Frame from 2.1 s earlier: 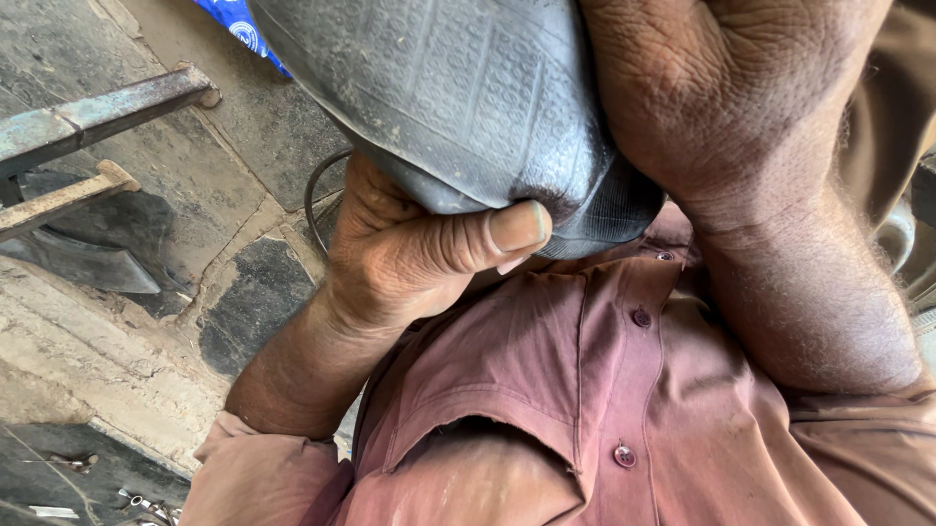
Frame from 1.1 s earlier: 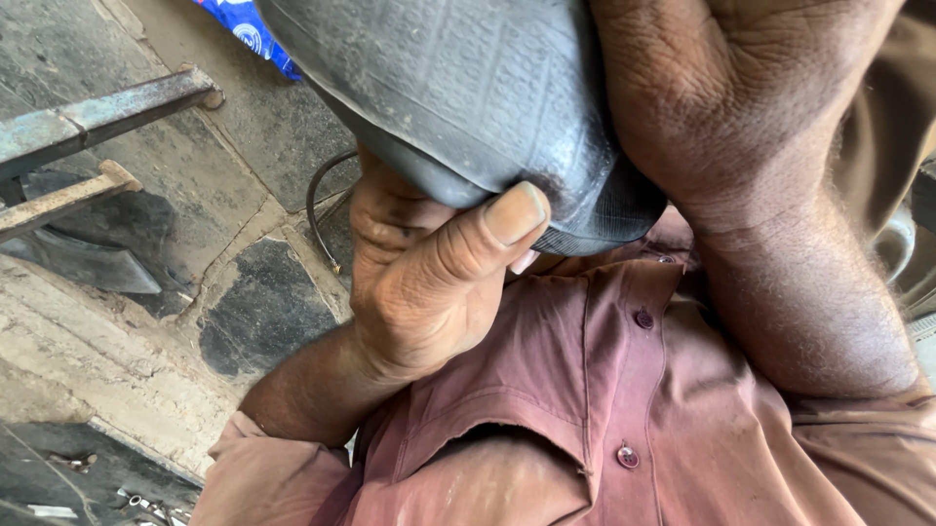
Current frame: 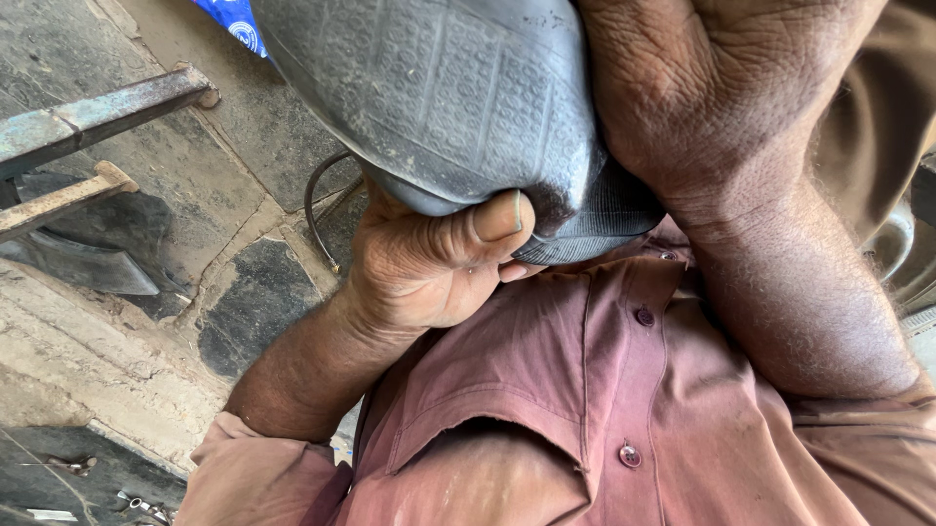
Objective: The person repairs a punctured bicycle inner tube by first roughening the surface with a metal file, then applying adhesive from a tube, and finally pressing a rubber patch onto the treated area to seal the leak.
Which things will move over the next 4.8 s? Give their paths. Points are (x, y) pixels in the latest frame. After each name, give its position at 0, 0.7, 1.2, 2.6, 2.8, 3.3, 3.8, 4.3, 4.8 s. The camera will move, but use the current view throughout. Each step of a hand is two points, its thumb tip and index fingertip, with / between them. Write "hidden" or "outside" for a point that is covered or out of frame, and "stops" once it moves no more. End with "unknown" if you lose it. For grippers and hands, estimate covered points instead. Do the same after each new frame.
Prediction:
grey rubber inner tube: (453, 110) (473, 92) (443, 106) (481, 110) (488, 104) (513, 99) (514, 85) (494, 94) (488, 98)
small rubber patch: hidden hidden hidden hidden hidden hidden (728, 151) (635, 175) (599, 203)
left hand: (508, 227)/(495, 194) (510, 207)/(475, 144) (514, 223)/(465, 238) (591, 280)/(541, 157) (600, 261)/(559, 166) (588, 238)/(562, 189) (587, 234)/(573, 164) (566, 234)/(550, 177) (566, 243)/(550, 195)

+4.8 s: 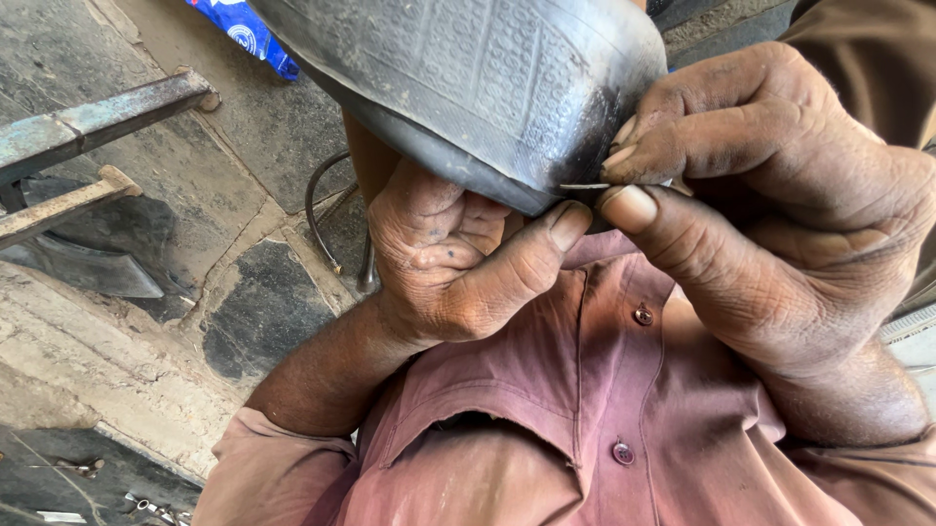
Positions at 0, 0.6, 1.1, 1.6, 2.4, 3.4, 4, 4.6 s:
grey rubber inner tube: (475, 88) (468, 86) (461, 85) (456, 90) (461, 59) (573, 130) (434, 77) (430, 92)
small rubber patch: (585, 186) (582, 171) (576, 156) (566, 156) (564, 126) hidden (500, 160) (495, 183)
left hand: (559, 231)/(538, 181) (559, 229)/(539, 169) (558, 228)/(536, 167) (556, 231)/(530, 178) (552, 201)/(516, 109) (664, 116)/(631, 159) (363, 132)/(463, 202) (394, 169)/(477, 205)
right hand: (616, 189)/(638, 167) (620, 185)/(637, 155) (610, 164)/(630, 137) (599, 157)/(620, 136) (789, 50)/outside outside (933, 129)/outside (894, 128)/(895, 115)

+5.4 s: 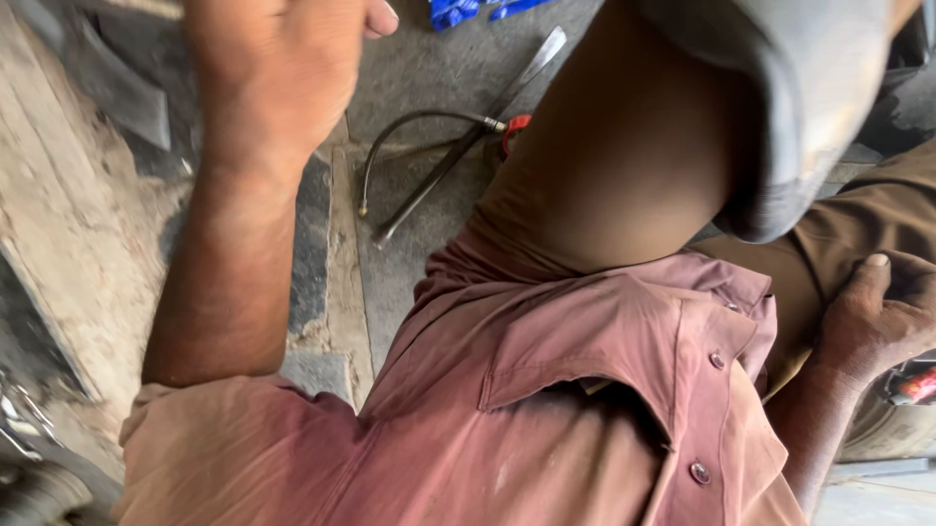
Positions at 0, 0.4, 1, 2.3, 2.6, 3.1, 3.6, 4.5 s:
grey rubber inner tube: (804, 80) (804, 80) (804, 80) (804, 80) (804, 80) (804, 80) (796, 27) (733, 50)
small rubber patch: hidden hidden hidden hidden hidden outside (921, 153) (824, 147)
rusty metal file: hidden hidden hidden hidden hidden (516, 245) outside outside
left hand: outside/(379, 12) (399, 70)/(381, 82) (470, 256)/(453, 256) (517, 145)/(500, 150) (493, 138)/(482, 139) (504, 184)/(506, 171) (821, 140)/(803, 136) outside
right hand: (875, 275)/(873, 266) (873, 275)/(875, 266) (890, 270)/(895, 263) (757, 339)/(777, 339) (793, 360)/(835, 358) (716, 351)/(819, 312) (921, 200)/(926, 167) outside

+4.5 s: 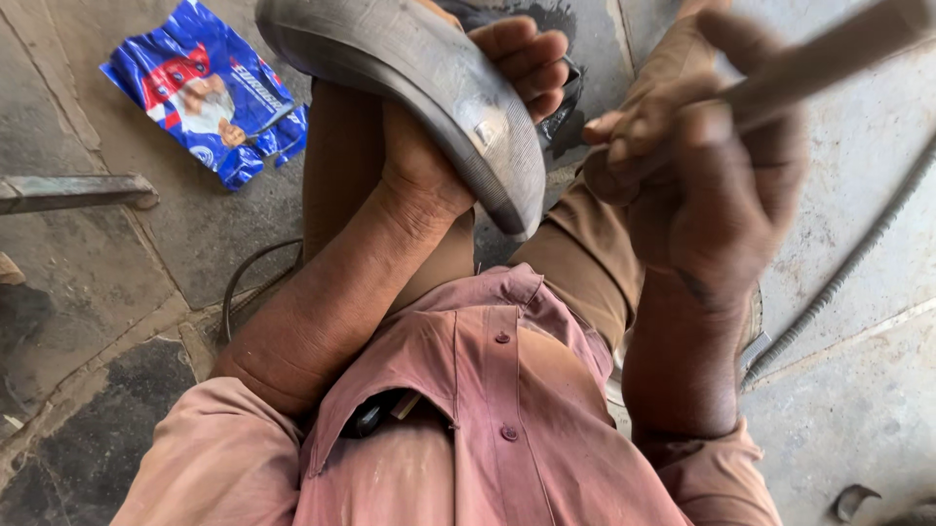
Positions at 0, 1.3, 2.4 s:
grey rubber inner tube: (417, 80) (429, 106) (449, 125)
rusty metal file: (768, 88) (612, 209) (621, 183)
left hand: (429, 21)/(522, 35) (434, 28)/(524, 8) (438, 58)/(520, 47)
right hand: (712, 119)/(708, 35) (577, 178)/(563, 135) (567, 178)/(540, 148)

